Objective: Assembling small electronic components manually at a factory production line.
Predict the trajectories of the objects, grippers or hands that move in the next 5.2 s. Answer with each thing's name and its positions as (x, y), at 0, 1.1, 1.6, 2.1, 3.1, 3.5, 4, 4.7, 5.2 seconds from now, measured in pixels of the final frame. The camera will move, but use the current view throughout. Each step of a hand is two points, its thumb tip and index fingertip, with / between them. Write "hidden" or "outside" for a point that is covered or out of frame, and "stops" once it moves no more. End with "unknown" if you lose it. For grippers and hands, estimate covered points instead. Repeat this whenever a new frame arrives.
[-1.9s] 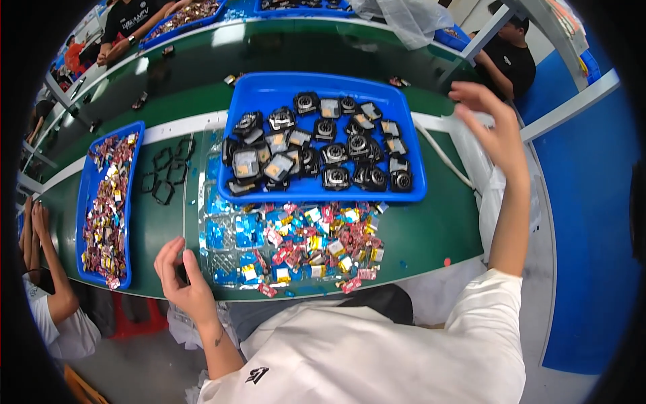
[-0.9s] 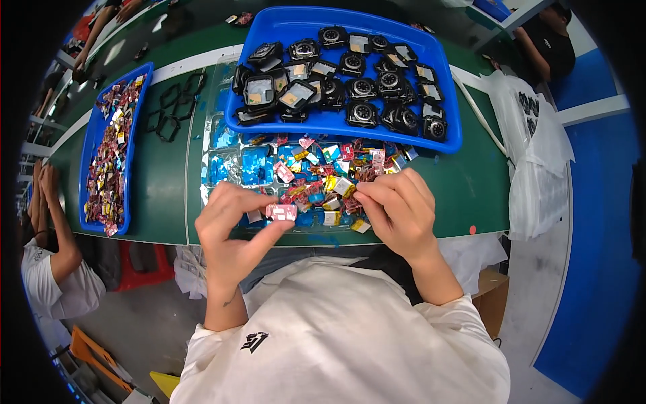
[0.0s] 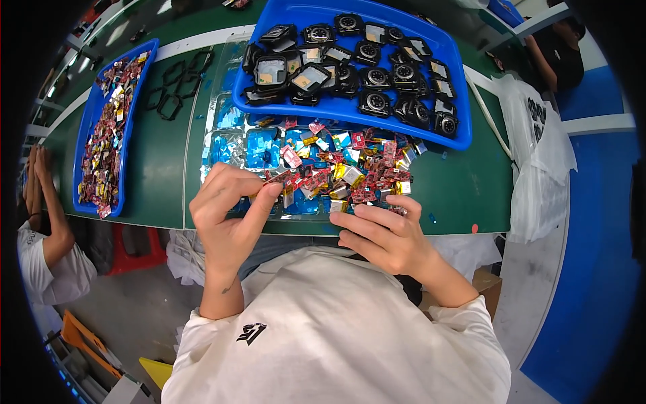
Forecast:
red circuit board with wired battery and speaker: (277, 178) (297, 192) (315, 194) (316, 194) (317, 208) (323, 205) (317, 213) (298, 217) (280, 212)
left hand: (274, 184)/(263, 190) (295, 198)/(281, 203) (313, 204)/(298, 204) (315, 204)/(301, 202) (298, 206)/(303, 201) (303, 214)/(303, 201) (315, 219)/(305, 218) (329, 226)/(327, 217) (317, 219)/(314, 213)
right hand: (348, 241)/(351, 238) (354, 164)/(354, 148) (361, 144)/(371, 140) (362, 156)/(368, 139) (338, 215)/(341, 206) (344, 209)/(345, 204) (349, 206)/(343, 190) (359, 216)/(359, 200) (360, 182)/(368, 168)

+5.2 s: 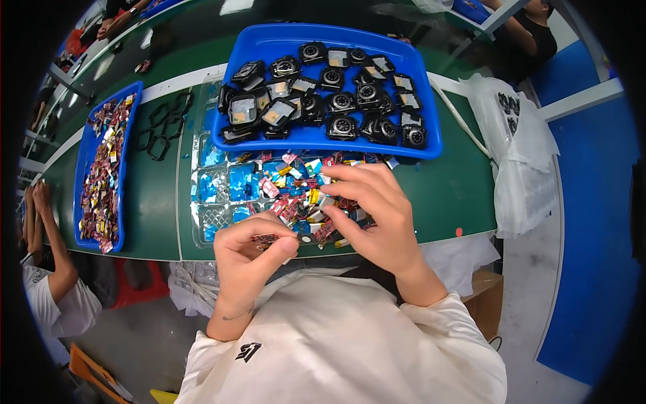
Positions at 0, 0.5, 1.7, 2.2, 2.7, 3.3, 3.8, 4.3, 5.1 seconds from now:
red circuit board with wired battery and speaker: (265, 239) (257, 244) (285, 215) (284, 215) (304, 229) (320, 226) (313, 217) (346, 183) (448, 57)
black smartwatch case: (385, 130) (381, 130) (319, 206) (318, 210) (323, 210) (341, 212) (332, 213) (372, 184) (455, 60)
left hand: (296, 243)/(294, 237) (293, 245)/(291, 240) (308, 216)/(306, 209) (308, 214)/(305, 208) (314, 221)/(311, 207) (319, 235)/(318, 225) (318, 220)/(303, 209) (311, 230)/(307, 201) (278, 207)/(273, 189)
right hand: (334, 205)/(338, 191) (393, 170)/(387, 134) (320, 219)/(308, 190) (319, 222)/(310, 192) (332, 208)/(323, 190) (336, 211)/(339, 195) (329, 215)/(339, 195) (373, 207)/(362, 179) (452, 59)/(456, 61)

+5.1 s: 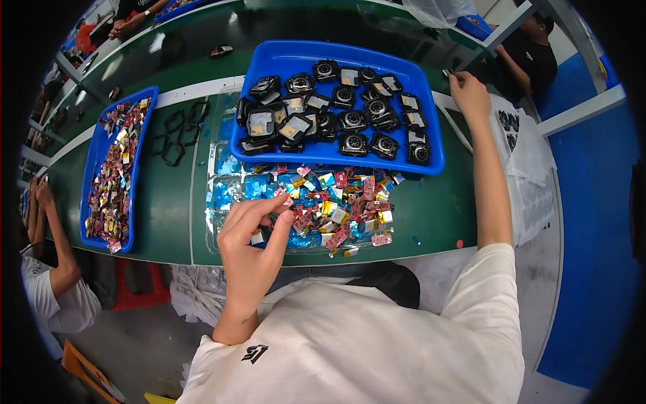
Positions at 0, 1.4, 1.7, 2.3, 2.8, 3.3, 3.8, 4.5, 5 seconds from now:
red circuit board with wired battery and speaker: (449, 75) (435, 78) (435, 78) (435, 78) (435, 78) hidden hidden hidden hidden
black smartwatch case: (456, 78) (430, 73) (430, 73) (430, 73) (430, 73) hidden hidden hidden hidden
red circuit board with wired battery and speaker: (287, 202) (304, 233) (307, 235) (311, 242) (316, 237) (316, 238) (302, 250) (295, 262) (295, 262)
left hand: (290, 217)/(286, 200) (302, 241)/(293, 229) (309, 245)/(301, 226) (297, 239)/(288, 219) (303, 247)/(300, 232) (318, 247)/(312, 236) (322, 252)/(319, 245) (320, 265)/(317, 258) (321, 263)/(318, 257)
right hand: (453, 76)/(457, 78) (310, 252)/(306, 243) (321, 243)/(317, 224) (330, 241)/(325, 230) (332, 237)/(330, 226) (335, 236)/(336, 222) (341, 247)/(338, 244) (471, 248)/(450, 249) (471, 242)/(448, 253)

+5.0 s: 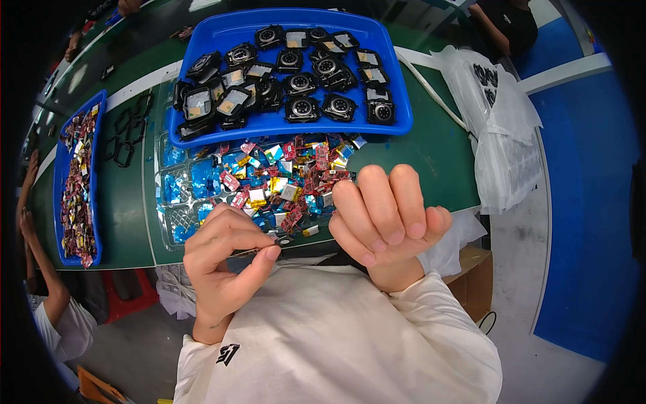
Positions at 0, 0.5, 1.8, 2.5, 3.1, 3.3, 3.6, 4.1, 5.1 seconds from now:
red circuit board with wired battery and speaker: (245, 251) (247, 252) hidden hidden hidden hidden (233, 276) (232, 285) (223, 280)
left hand: (276, 250)/(270, 243) (275, 250)/(269, 244) (297, 230)/(288, 218) (282, 225)/(270, 214) (275, 245)/(272, 233) (249, 240)/(244, 237) (261, 253)/(259, 249) (277, 263)/(272, 253) (284, 280)/(277, 269)
right hand: (448, 216)/(420, 231) (404, 220)/(399, 188) (304, 223)/(325, 231) (292, 218)/(303, 228) (306, 228)/(332, 224) (302, 218)/(331, 214) (304, 228)/(331, 224) (289, 240)/(309, 252) (294, 264)/(310, 275)

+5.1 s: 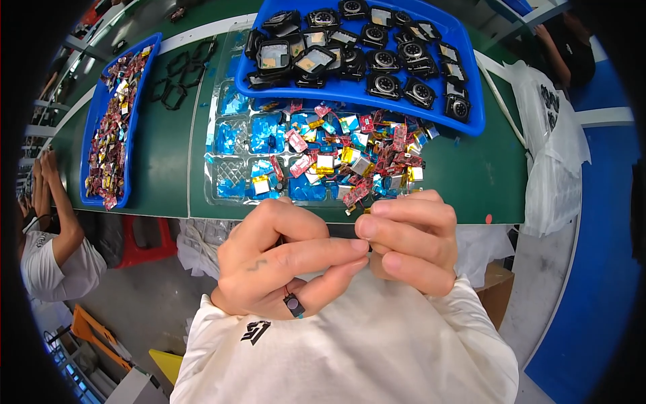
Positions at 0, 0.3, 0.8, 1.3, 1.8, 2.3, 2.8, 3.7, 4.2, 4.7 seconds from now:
red circuit board with wired battery and speaker: (282, 244) (280, 252) (291, 269) (320, 229) (307, 228) (295, 219) (295, 215) (315, 174) (306, 166) (310, 175)
black smartwatch case: (420, 94) (420, 94) (420, 94) (420, 94) (420, 94) (420, 94) (422, 89) (383, 141) (360, 154) (358, 158)
left hand: (348, 256)/(353, 242) (349, 261)/(358, 250) (353, 250)/(366, 223) (341, 231)/(342, 169) (340, 234)/(338, 221) (330, 223)/(322, 219) (328, 221)/(323, 214) (350, 175)/(347, 168) (342, 156)/(344, 150) (337, 161)/(337, 156)
right hand: (361, 241)/(383, 255) (361, 248)/(382, 259) (355, 257)/(391, 249) (336, 247)/(340, 225) (364, 221)/(371, 209) (383, 178)/(401, 164) (416, 128)/(422, 84) (385, 153)/(398, 115) (364, 165)/(363, 125) (361, 161)/(361, 138)

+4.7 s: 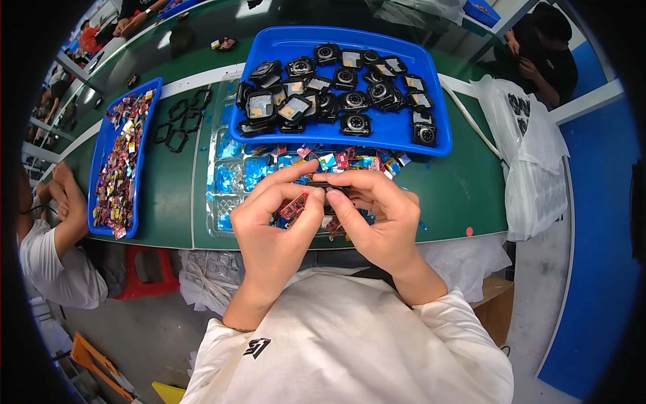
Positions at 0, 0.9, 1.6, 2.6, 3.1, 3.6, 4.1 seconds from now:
red circuit board with wired battery and speaker: (294, 207) (333, 204) (369, 46) hidden hidden hidden hidden
black smartwatch case: (328, 190) (346, 194) (382, 43) (326, 22) hidden hidden hidden
red circuit board with wired battery and speaker: hidden hidden hidden hidden hidden (314, 204) (330, 204)
left hand: (316, 194)/(315, 190) (322, 215)/(322, 205) (344, 220)/(323, 224) (265, 204)/(271, 175) (277, 189)/(274, 183) (304, 202)/(302, 200) (319, 217)/(313, 202)
right hand: (334, 193)/(332, 173) (344, 198)/(346, 184) (379, 39)/(381, 36) (380, 161)/(380, 151) (319, 208)/(318, 187) (329, 208)/(326, 199) (339, 211)/(329, 197)

